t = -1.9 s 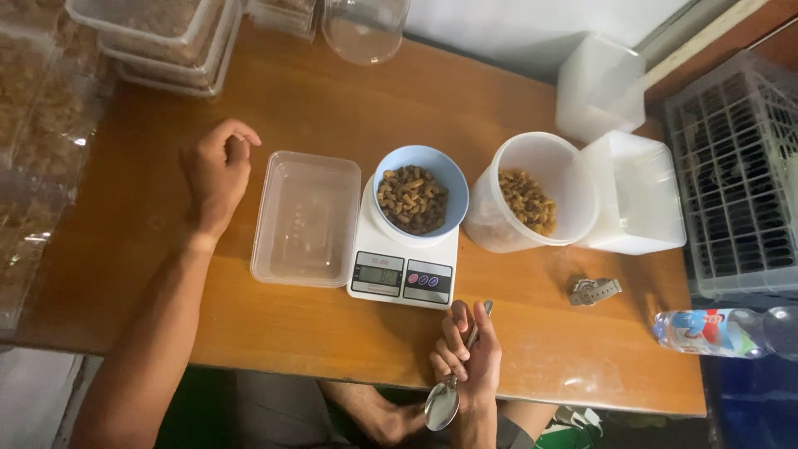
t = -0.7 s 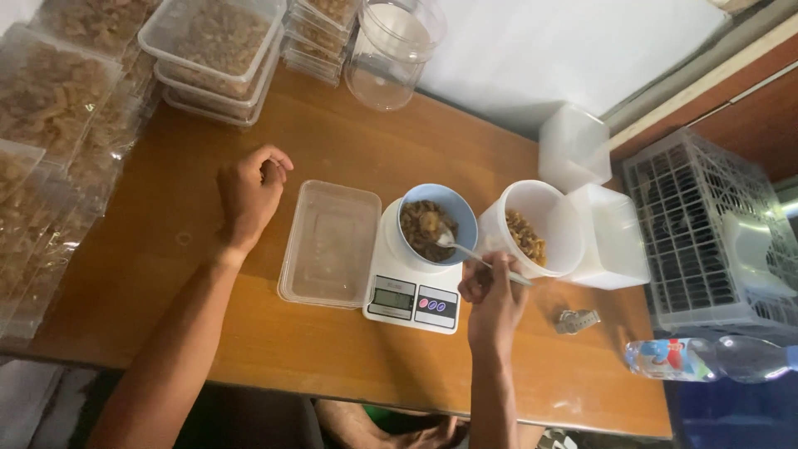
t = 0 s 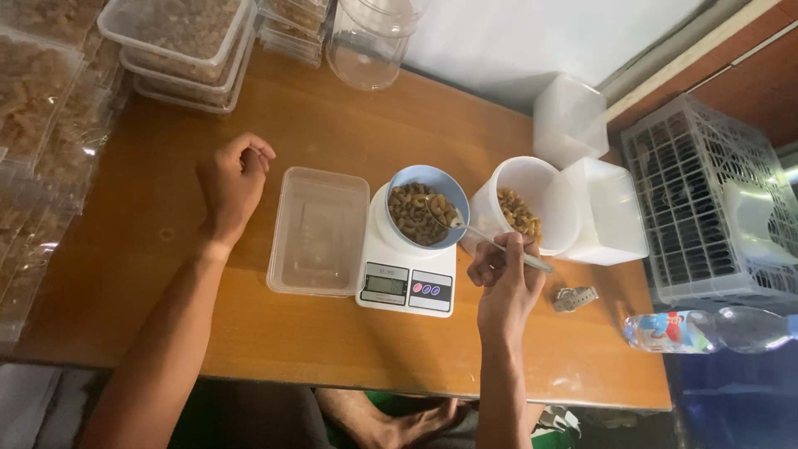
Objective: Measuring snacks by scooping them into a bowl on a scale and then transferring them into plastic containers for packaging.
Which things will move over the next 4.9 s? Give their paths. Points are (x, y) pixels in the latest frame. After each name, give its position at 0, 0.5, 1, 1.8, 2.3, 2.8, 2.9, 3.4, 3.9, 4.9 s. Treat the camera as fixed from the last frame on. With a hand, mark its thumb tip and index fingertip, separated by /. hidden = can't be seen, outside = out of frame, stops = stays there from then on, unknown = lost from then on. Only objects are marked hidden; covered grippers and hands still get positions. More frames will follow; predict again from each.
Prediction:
metal spoon: (480, 234) (479, 234) (479, 233) (476, 233) (479, 232) (508, 231) (506, 230) (506, 230) (536, 217) (517, 218)
right hand: (513, 237)/(501, 242) (505, 233)/(491, 238) (510, 232)/(493, 239) (505, 232)/(488, 237) (510, 233)/(494, 240) (534, 239)/(506, 254) (535, 244)/(511, 253) (539, 247)/(513, 251) (564, 206)/(529, 222) (563, 229)/(533, 224)

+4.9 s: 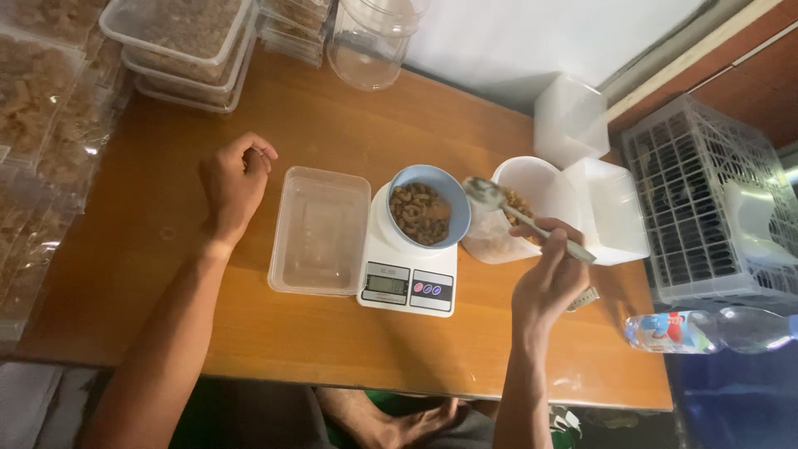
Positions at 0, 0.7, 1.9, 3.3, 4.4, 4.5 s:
metal spoon: (521, 218) (549, 229) (525, 295) (486, 290) (400, 294) (399, 292)
light blue bowl: (428, 207) (428, 207) (428, 207) (299, 241) (300, 231) (300, 232)
left hand: (251, 154)/(274, 161) (250, 152)/(275, 160) (334, 177)/(331, 155) (352, 294)/(271, 208) (338, 279)/(333, 195) (337, 279)/(333, 195)
right hand: (567, 230)/(537, 225) (585, 243)/(562, 237) (538, 342)/(524, 321) (501, 322)/(486, 307) (411, 328)/(390, 307) (409, 329)/(389, 306)

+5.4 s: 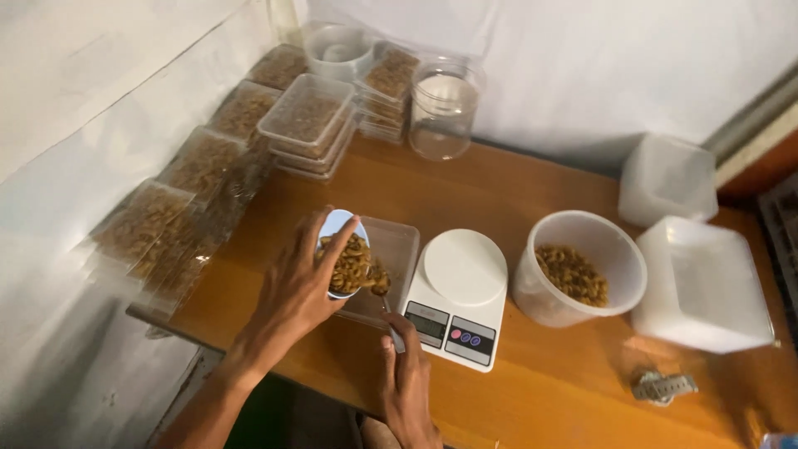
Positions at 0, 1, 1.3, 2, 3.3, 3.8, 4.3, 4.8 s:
metal spoon: (388, 312) (383, 312) (384, 313) (389, 324) (433, 310) (433, 354) (439, 348) (590, 332)
light blue bowl: (339, 253) (343, 242) (347, 236) (366, 226) (480, 165) (469, 234) (465, 246) (465, 246)
left hand: (348, 294)/(355, 221) (318, 268)/(362, 212) (315, 264)/(362, 207) (312, 246)/(387, 221) (500, 202)/(457, 138) (471, 283)/(469, 199) (431, 268)/(409, 186) (305, 211)/(316, 210)
right hand: (387, 338)/(383, 318) (384, 337)/(376, 321) (384, 338)/(377, 321) (383, 339)/(376, 321) (435, 358)/(422, 338) (448, 408)/(434, 391) (453, 400)/(439, 380) (549, 365)/(532, 353)

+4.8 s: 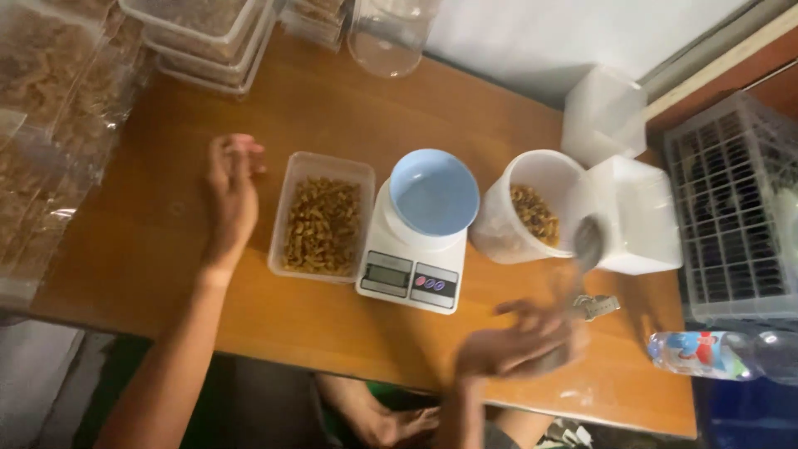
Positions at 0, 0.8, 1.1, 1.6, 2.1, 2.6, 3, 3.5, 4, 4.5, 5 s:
metal spoon: (574, 284) (540, 217) stops
clear rectangular plastic container: (322, 218) (322, 218) (322, 218) (307, 250) (356, 345) (420, 354) (413, 344) (413, 345) (417, 347) (414, 350) (423, 349)
clear rectangular plastic lid: hidden hidden hidden hidden (361, 352) (366, 399) (406, 381) (422, 347) (429, 345) (431, 354) (438, 349)
left hand: (235, 149)/(247, 145) (259, 153)/(270, 143) (291, 170)/(289, 136) (278, 200)/(281, 187) (324, 368)/(296, 316) (309, 416)/(316, 410) (334, 370)/(345, 354) (387, 299)/(388, 272) (399, 300)/(403, 283) (391, 302)/(403, 287) (401, 343)/(449, 296)
right hand: (553, 329)/(530, 316) (446, 281)/(474, 265) (449, 281)/(472, 263) (453, 308)/(457, 305) (379, 411)/(428, 334) (457, 406)/(494, 328) (467, 410)/(483, 326) (477, 382)/(497, 333) (483, 368)/(485, 317) (486, 365)/(481, 338) (455, 348)/(464, 298)

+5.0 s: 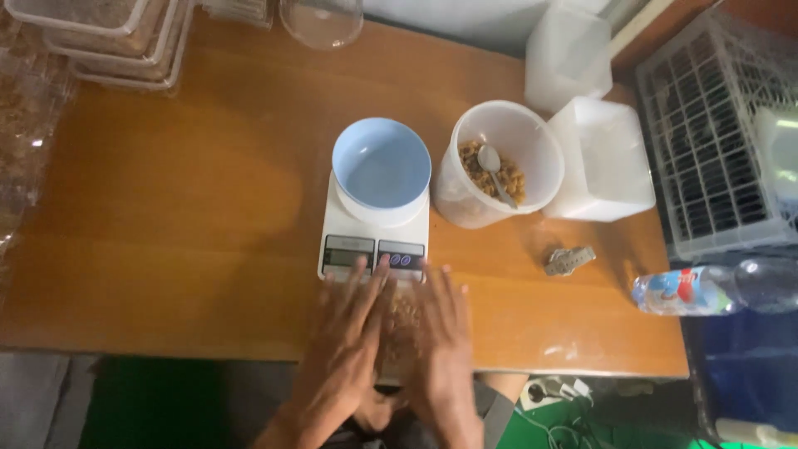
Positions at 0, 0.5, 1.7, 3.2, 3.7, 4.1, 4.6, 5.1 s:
clear rectangular plastic container: (393, 332) (381, 328) (376, 344) (376, 340) (370, 343) (362, 350) (364, 346) (372, 342)
clear rectangular plastic lid: (393, 332) (381, 327) (376, 344) (375, 339) (370, 341) (362, 348) (364, 343) (371, 339)
left hand: (357, 330)/(393, 276) (379, 318)/(391, 274) (355, 286)/(366, 281) (343, 305)/(349, 245) (299, 297)/(296, 277) (308, 307)/(312, 292) (309, 305)/(307, 296) (310, 293)/(325, 285)
right hand: (412, 327)/(414, 276) (400, 305)/(400, 269) (424, 292)/(418, 288) (477, 308)/(449, 263) (451, 307)/(445, 290) (433, 306)/(430, 299) (434, 299)/(438, 289) (442, 299)/(438, 290)

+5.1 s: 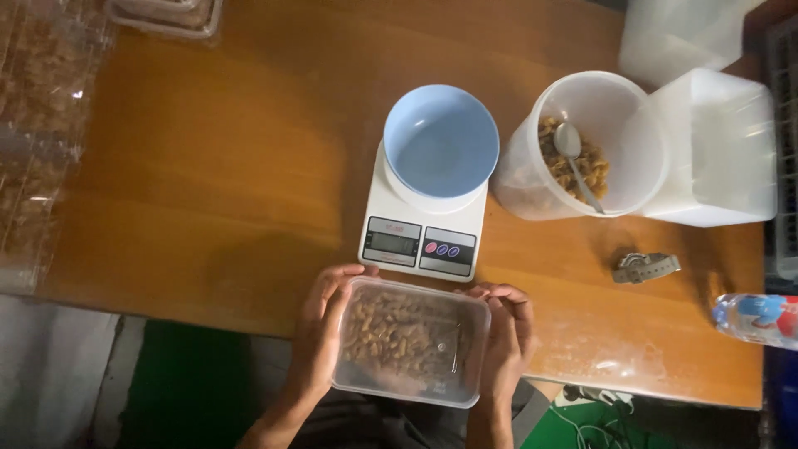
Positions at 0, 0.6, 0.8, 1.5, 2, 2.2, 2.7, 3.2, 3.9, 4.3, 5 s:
clear rectangular plastic container: (410, 342) (407, 346) (407, 348) (412, 353) (412, 394) (402, 394) (431, 354) (425, 357) (431, 350) (430, 379) (446, 145)
clear rectangular plastic lid: (410, 342) (407, 346) (407, 348) (412, 353) (412, 394) (402, 394) (431, 354) (425, 357) (431, 350) (430, 379) (447, 139)
left hand: (349, 285)/(365, 275) (353, 285)/(346, 281) (354, 284)/(347, 283) (351, 287)/(342, 284) (346, 403)/(346, 385) (376, 436)/(374, 426) (402, 443)/(414, 436) (402, 289)/(410, 272) (410, 315)/(402, 260) (390, 433)/(427, 336) (431, 214)/(360, 84)
right hand: (492, 304)/(489, 295) (488, 302)/(493, 295) (488, 303)/(494, 296) (509, 317)/(502, 309) (500, 411)/(500, 379) (485, 387)/(463, 337) (541, 329)/(530, 316) (494, 331)/(494, 314) (533, 334)/(525, 323) (545, 332)/(523, 321) (569, 353)/(553, 339)

